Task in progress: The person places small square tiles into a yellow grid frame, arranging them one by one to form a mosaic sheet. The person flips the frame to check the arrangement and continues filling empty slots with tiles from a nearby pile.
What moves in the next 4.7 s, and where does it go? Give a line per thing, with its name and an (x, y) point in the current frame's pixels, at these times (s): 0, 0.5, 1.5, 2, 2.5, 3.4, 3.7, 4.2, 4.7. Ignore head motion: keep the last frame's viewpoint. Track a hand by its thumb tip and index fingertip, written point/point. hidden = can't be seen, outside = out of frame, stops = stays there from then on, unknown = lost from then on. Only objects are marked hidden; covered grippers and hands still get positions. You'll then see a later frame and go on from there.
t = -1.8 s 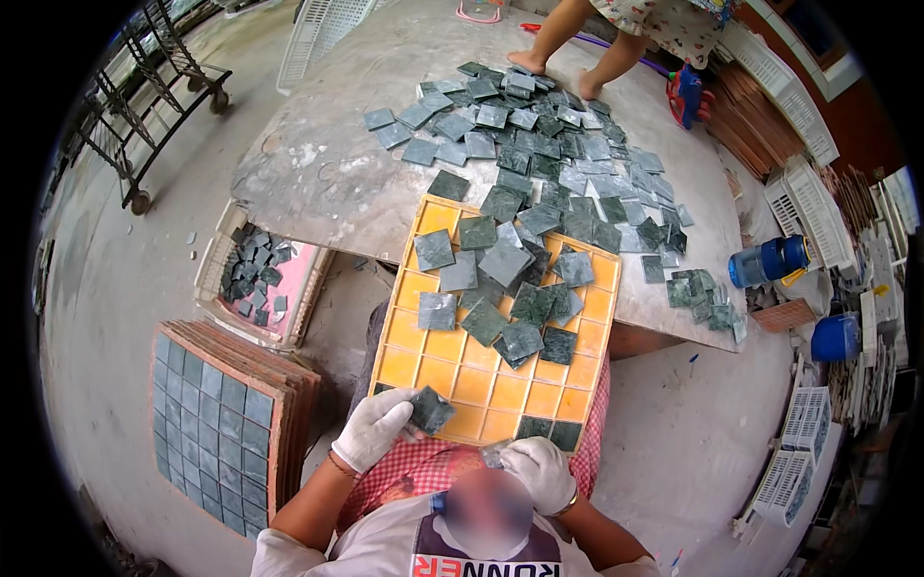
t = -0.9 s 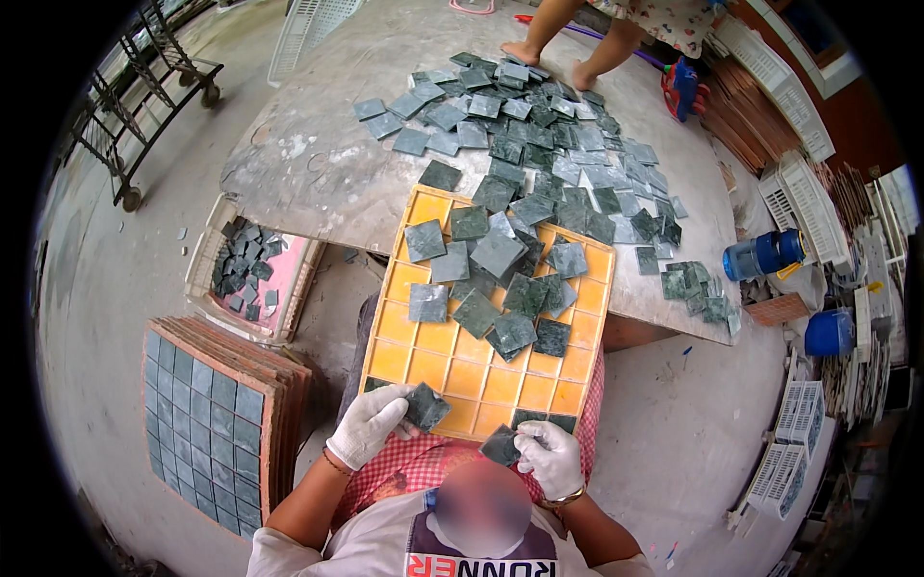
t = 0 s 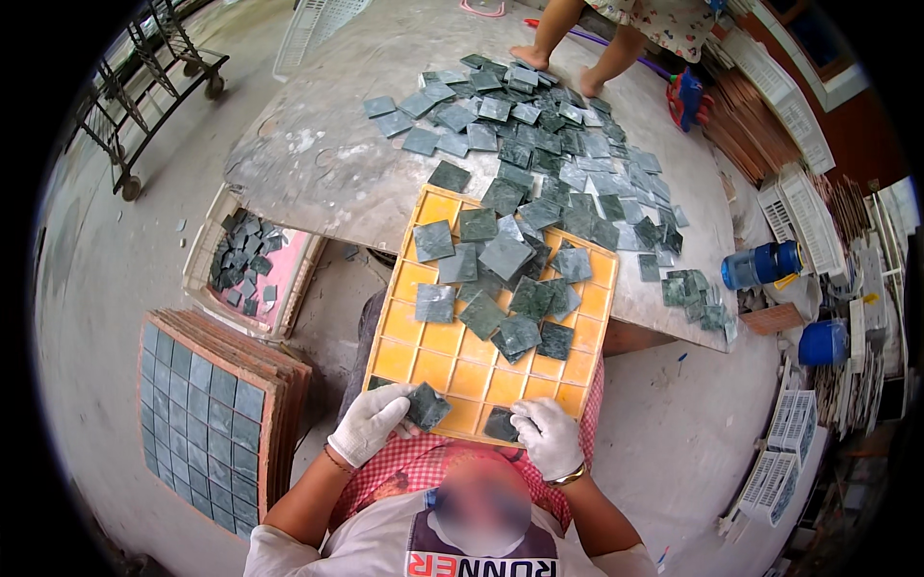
right hand: (513, 420)/(517, 407) (512, 429)/(510, 413) (500, 440)/(516, 396) (485, 445)/(499, 408) (484, 438)/(499, 401) (500, 438)/(512, 402) (513, 427)/(504, 408) (513, 411)/(511, 399) (496, 416)/(498, 393)

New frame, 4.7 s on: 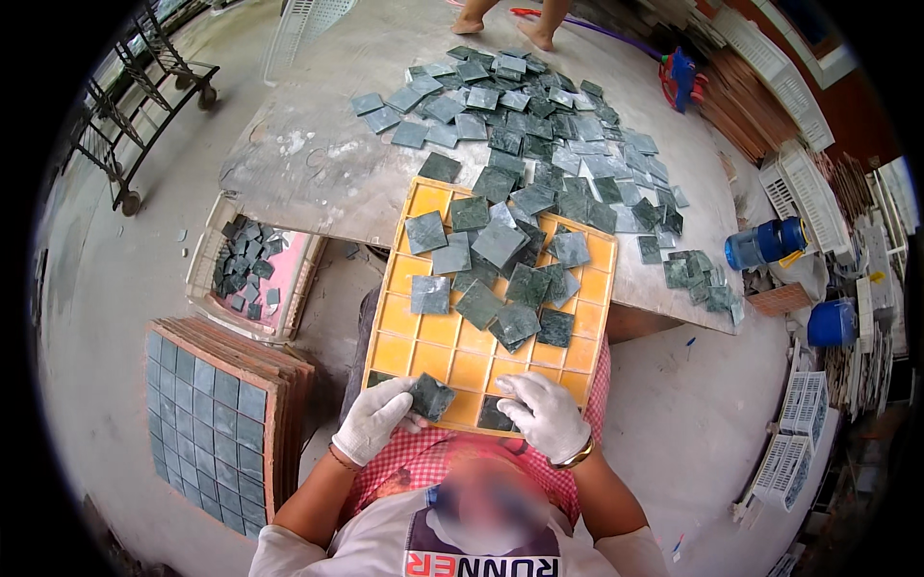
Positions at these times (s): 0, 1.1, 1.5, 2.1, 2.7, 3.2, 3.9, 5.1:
green square tile: (479, 304) (479, 304) (479, 304) (480, 305) (469, 329) (468, 328) hidden (458, 408)
dark green marbled tile: (528, 287) (528, 287) (528, 287) (528, 287) (528, 287) (528, 287) (528, 287) (590, 386)
left hand: (406, 395)/(425, 384) (358, 371)/(370, 355) (363, 376)/(372, 360) (359, 365)/(360, 350) (365, 365)/(366, 350) (368, 369)/(370, 355) (400, 377)/(404, 365) (455, 385)/(469, 359)
right hand: (499, 407)/(500, 385) (441, 431)/(442, 384) (431, 420)/(436, 379) (475, 328)/(493, 282) (433, 396)/(436, 357) (468, 353)/(482, 307) (456, 427)/(461, 390) (561, 403)/(577, 367)

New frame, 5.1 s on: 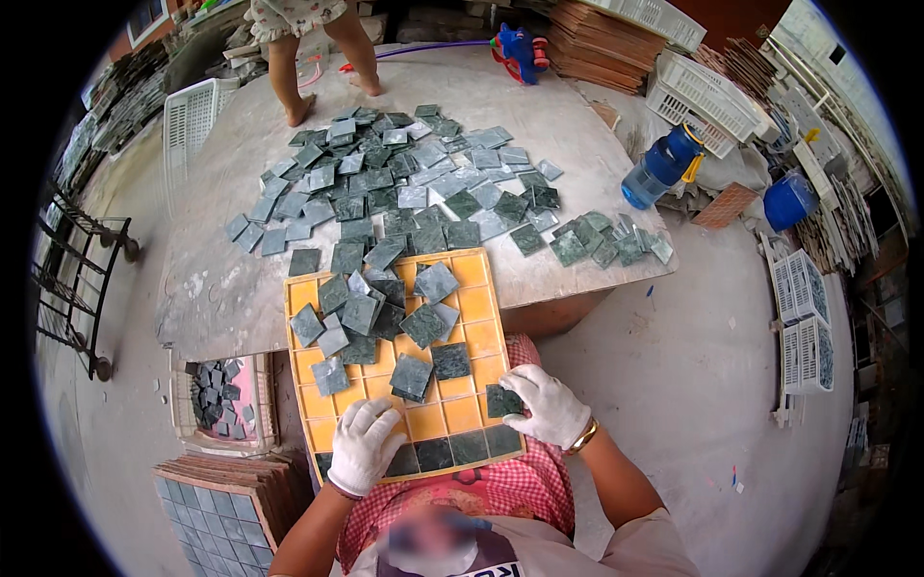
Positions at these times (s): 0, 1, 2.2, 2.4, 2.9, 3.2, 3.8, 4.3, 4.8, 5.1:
dark veined square tile: (450, 361) (453, 360) (480, 302) stops
grey-green square tile: (411, 375) (373, 390) (352, 429) (348, 428) (340, 433) (346, 421) (405, 435) (427, 421) stops
dark green speckled tile: hidden (395, 398) (395, 398) (395, 398) (424, 396) (481, 409) hidden hidden hidden (463, 413)
left hand: (398, 439)/(395, 414) (391, 411)/(365, 375) (381, 450)/(348, 417) (378, 446)/(342, 413) (368, 454)/(344, 420) (355, 443)/(358, 418) (385, 430)/(422, 419) (324, 428)/(338, 417) (350, 440)/(357, 429) (340, 450)/(343, 438)
right hand: (505, 419)/(503, 381) (463, 382)/(459, 340) (484, 298)/(480, 284) (484, 316)/(478, 283) (430, 417)/(416, 373) (489, 429)/(480, 393) (436, 447)/(417, 405) (447, 431)/(436, 400) (441, 435)/(434, 430) (453, 453)/(448, 442)

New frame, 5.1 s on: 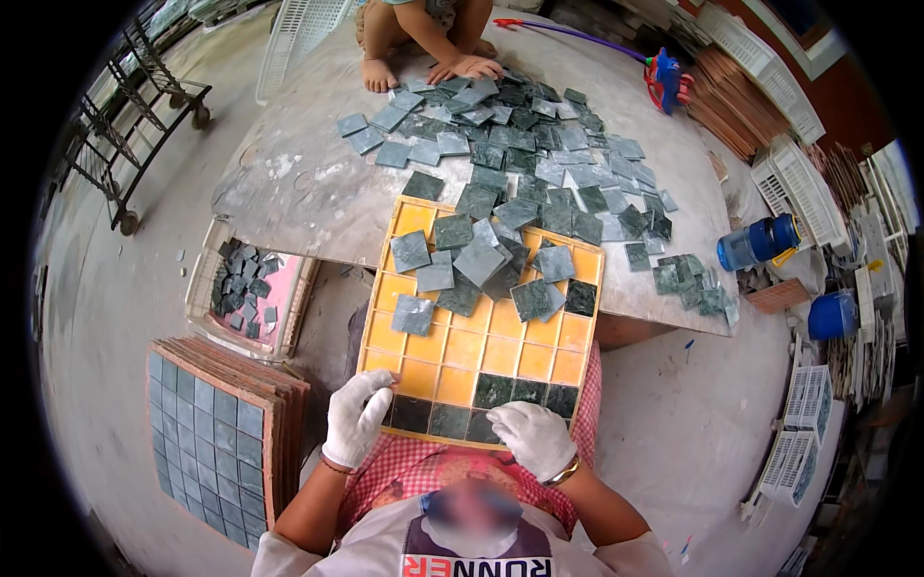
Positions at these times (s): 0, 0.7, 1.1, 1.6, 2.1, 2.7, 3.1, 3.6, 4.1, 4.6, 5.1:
dark green square tile: (484, 427) (507, 409) (293, 321) hidden hidden hidden hidden hidden hidden hidden hidden
grey square tile: (479, 261) (479, 261) (479, 261) (486, 261) (491, 429) stops
green square tile: (459, 294) (459, 294) (459, 294) (459, 294) (459, 294) (459, 294) (459, 294) (460, 296) (436, 355) (454, 388) (452, 386)
dark green square tile: (531, 300) (531, 300) (531, 300) (531, 300) (531, 300) (531, 300) (531, 300) (519, 293) (519, 342) (490, 301) (490, 301)
left hand: (384, 392)/(391, 381) (446, 420)/(456, 403) (290, 333)/(304, 326) (295, 325)/(306, 316) (298, 329)/(310, 320) (328, 338)/(337, 330) (404, 353)/(403, 335) (460, 321)/(467, 283) (447, 377)/(437, 335) (441, 399)/(437, 361) (398, 363)/(392, 334)
right hand: (495, 430)/(495, 417) (516, 398)/(509, 398) (510, 389)/(503, 373) (482, 292)/(504, 250) (497, 452)/(504, 411) (495, 443)/(494, 421) (490, 407)/(495, 382) (507, 314)/(533, 273) (514, 364)/(531, 321) (489, 362)/(501, 331) (457, 405)/(458, 365)

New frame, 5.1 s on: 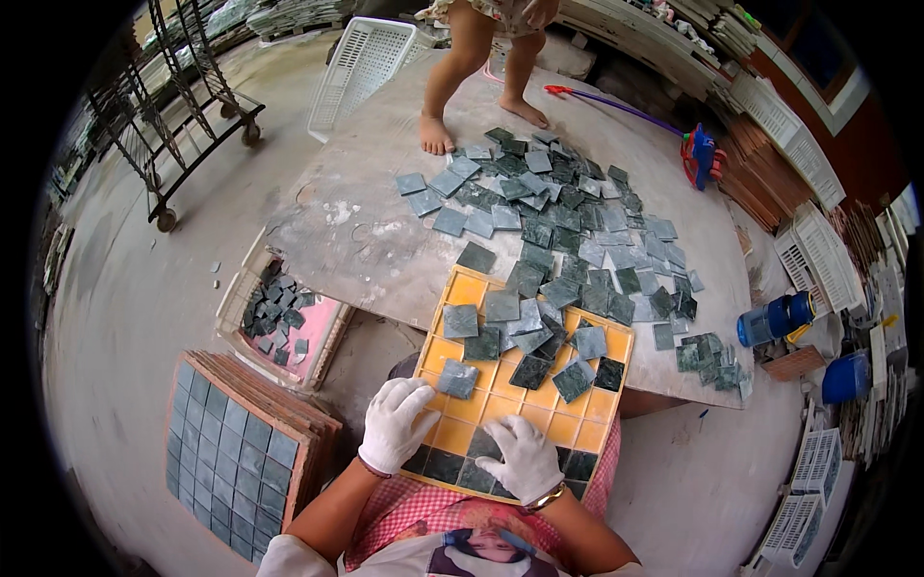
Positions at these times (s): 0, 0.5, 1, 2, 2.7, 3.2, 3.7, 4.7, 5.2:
blue-grey square tile: (458, 379) (458, 379) (421, 403) (399, 407) (472, 441) (463, 428) (428, 420) (422, 424) (419, 426)
grey-green square tile: (482, 343) (479, 346) (471, 405) (450, 440) hidden hidden hidden hidden (453, 437)
blue-grey square tile: (461, 320) (461, 320) (461, 320) (461, 320) (461, 320) (461, 320) (461, 320) (461, 320) (448, 335)
left hand: (434, 418)/(433, 392) (440, 401)/(443, 351) (423, 423)/(414, 383) (400, 432)/(384, 390) (453, 440)/(472, 446) (447, 419)/(458, 437) (357, 386)/(374, 386) (391, 436)/(392, 420) (398, 424)/(393, 406)
right hand: (484, 461)/(490, 425) (492, 362)/(487, 323) (476, 424)/(488, 378) (460, 442)/(449, 433) (462, 447)/(464, 408) (457, 447)/(469, 401) (430, 443)/(436, 402) (403, 440)/(414, 410) (453, 362)/(463, 326)

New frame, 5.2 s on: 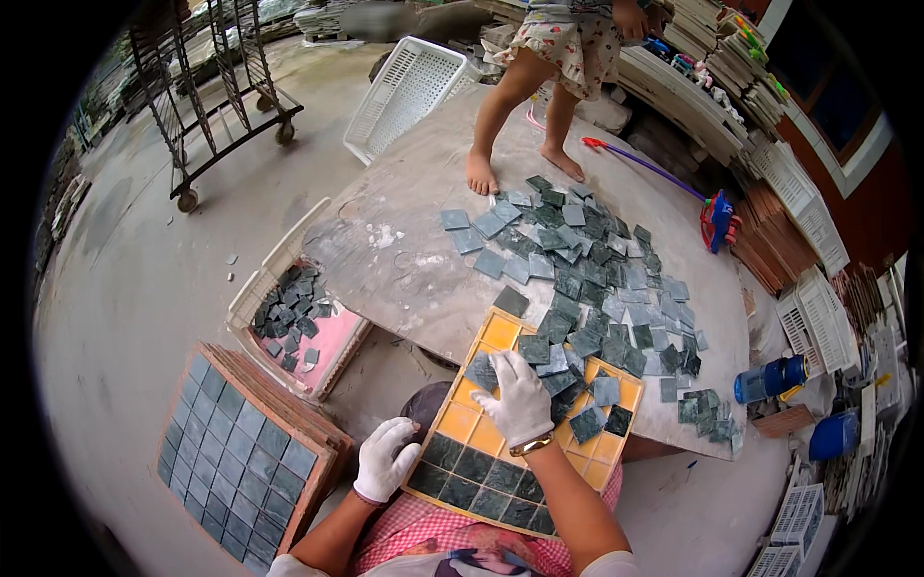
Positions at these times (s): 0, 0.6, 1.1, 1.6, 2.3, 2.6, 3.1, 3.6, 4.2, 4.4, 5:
dark green square tile: (549, 414) (549, 414) (549, 414) (549, 414) (519, 419) (505, 436) hidden hidden (482, 434) (492, 437) (492, 437)
blue-grey square tile: (482, 371) (478, 394) (456, 423) stops
green square tile: (534, 349) (534, 349) (534, 349) (527, 352) (478, 390) stops
light grey square tile: (524, 380) (524, 380) (524, 380) (524, 380) (524, 380) (524, 380) (524, 380) (533, 367) (519, 384) (514, 390) (500, 406)
green square tile: (557, 381) (557, 381) (557, 381) (557, 381) (557, 381) (557, 381) (565, 354) (565, 365) (565, 376) (565, 376) hidden
left hand: (417, 447)/(414, 429) (408, 435)/(408, 423) (433, 439)/(435, 428) (523, 372)/(530, 336) (464, 406)/(477, 370) (462, 408)/(477, 374) (490, 411)/(500, 373) (433, 407)/(431, 377) (447, 439)/(450, 420) (483, 440)/(489, 423) (448, 417)/(452, 404)
right hand: (477, 395)/(492, 363) (491, 387)/(487, 374) (465, 426)/(470, 403) (542, 379)/(554, 336) (526, 410)/(524, 398) (511, 429)/(509, 414) (567, 358)/(574, 342) (529, 378)/(532, 360) (484, 438)/(489, 421) (507, 424)/(520, 401) (490, 423)/(509, 389)

